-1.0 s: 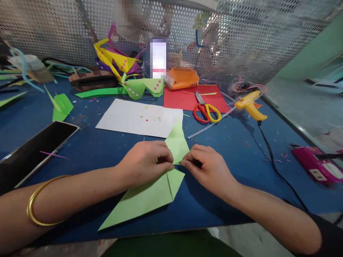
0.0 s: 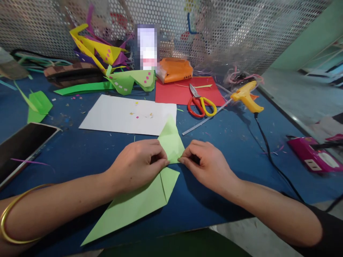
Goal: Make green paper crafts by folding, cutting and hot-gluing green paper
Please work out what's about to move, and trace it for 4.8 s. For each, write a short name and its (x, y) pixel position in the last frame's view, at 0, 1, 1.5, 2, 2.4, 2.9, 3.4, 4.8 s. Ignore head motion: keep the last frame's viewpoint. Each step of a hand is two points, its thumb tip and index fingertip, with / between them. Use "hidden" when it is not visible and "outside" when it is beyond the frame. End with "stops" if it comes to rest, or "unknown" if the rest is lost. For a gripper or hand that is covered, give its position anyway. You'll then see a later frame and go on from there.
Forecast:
light green folded paper: (156, 177) (157, 176) (164, 157) (163, 162) (164, 163) (162, 162) (162, 156) (146, 120)
left hand: (165, 159)/(161, 167) (165, 160)/(168, 162) (158, 169)/(169, 168) unknown
right hand: (182, 159)/(187, 164) (183, 159)/(187, 163) (197, 163)/(183, 157) (196, 181)/(181, 164) (193, 183)/(180, 166) (182, 180)/(168, 166) (185, 183)/(170, 164) (154, 139)/(155, 136)

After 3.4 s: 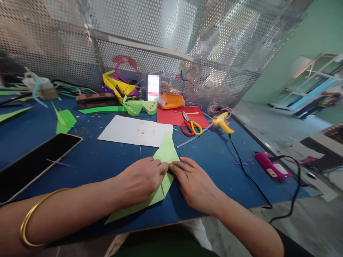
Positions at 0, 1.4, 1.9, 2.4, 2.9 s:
light green folded paper: (163, 161) (154, 134) (152, 137) (149, 139) (155, 135)
left hand: (156, 177)/(162, 176) (154, 149)/(154, 150) (154, 155)/(151, 158) (148, 155)/(148, 157) (146, 152)/(156, 149)
right hand: (180, 182)/(169, 168) (159, 148)/(158, 147) (167, 157)/(158, 150) (166, 156)/(158, 149) (170, 142)/(167, 138)

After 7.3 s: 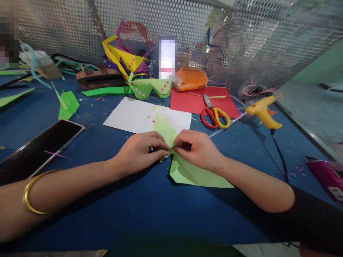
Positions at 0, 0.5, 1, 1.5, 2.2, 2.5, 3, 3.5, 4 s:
red and yellow scissors: (213, 113) (213, 113) (215, 107) (232, 164) (215, 174) (215, 174) (214, 174) (220, 129) (203, 113)
left hand: (168, 154)/(170, 153) (169, 152)/(169, 154) (167, 150)/(168, 154) (168, 148)/(168, 151) (167, 146)/(168, 150) (167, 146)/(167, 150) (167, 144)/(167, 149) (165, 137)/(163, 144) (168, 139)/(170, 145)
right hand: (177, 149)/(176, 151) (198, 124)/(198, 121) (216, 115)/(219, 106) (232, 170)/(218, 150) (221, 177)/(207, 160) (219, 177)/(206, 162) (221, 178)/(208, 162) (220, 131)/(222, 122) (198, 116)/(201, 119)

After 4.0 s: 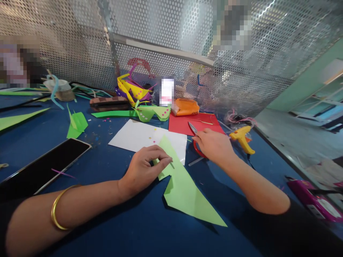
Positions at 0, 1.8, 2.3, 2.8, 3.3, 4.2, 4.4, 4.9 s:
right hand: (194, 139)/(197, 141) (202, 138)/(206, 134) (171, 174)/(171, 174) (174, 171)/(172, 170) (178, 178)/(176, 180) (174, 178)/(174, 180) (173, 176)/(175, 179) (177, 176)/(174, 178)

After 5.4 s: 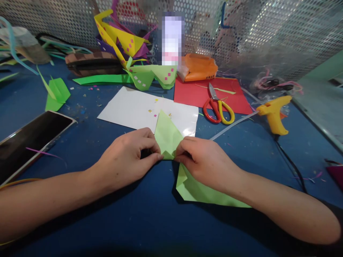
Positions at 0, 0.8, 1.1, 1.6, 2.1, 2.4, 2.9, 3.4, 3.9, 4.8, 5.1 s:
light green folded paper: (183, 167) (183, 166) (181, 160) (180, 158) (181, 161) (181, 160) (181, 161) (182, 169) stops
left hand: (158, 153)/(155, 159) (157, 153)/(153, 159) (158, 153)/(153, 159) (151, 138)/(144, 143) (159, 154)/(154, 156) (157, 157)/(154, 159) (160, 156)/(155, 160) (159, 156)/(156, 160) (159, 155)/(155, 158) (161, 151)/(155, 156) (162, 151)/(155, 155)
right hand: (180, 156)/(179, 159) (191, 158)/(177, 153) (194, 186)/(174, 168) (191, 186)/(174, 165) (192, 183)/(174, 164) (194, 181)/(174, 164) (194, 178)/(174, 164) (176, 160)/(177, 159) (178, 157)/(178, 159) (180, 157)/(180, 159) (180, 157)/(181, 158)

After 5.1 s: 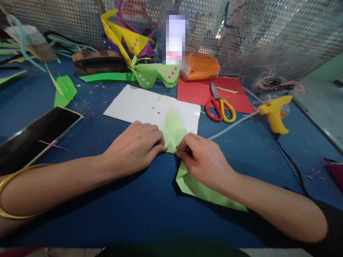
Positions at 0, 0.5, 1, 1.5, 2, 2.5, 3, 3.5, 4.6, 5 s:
light green folded paper: (183, 163) (184, 165) (188, 161) (185, 167) (186, 165) (188, 165) (188, 164) (194, 145) (211, 163) (211, 165)
left hand: (165, 146)/(159, 150) (166, 146)/(157, 148) (170, 160)/(167, 152) (171, 167)/(172, 161) (170, 171)/(168, 170) (162, 167)/(168, 158) (165, 151)/(154, 136) (179, 143)/(168, 129) (195, 148)/(186, 161) (192, 142)/(177, 157)
right hand: (182, 152)/(183, 153) (182, 155)/(172, 153) (196, 153)/(177, 146) (186, 164)/(180, 159) (187, 163)/(180, 159) (190, 162)/(179, 159) (191, 164)/(180, 159) (204, 144)/(203, 131) (192, 160)/(187, 145) (194, 161)/(189, 149)

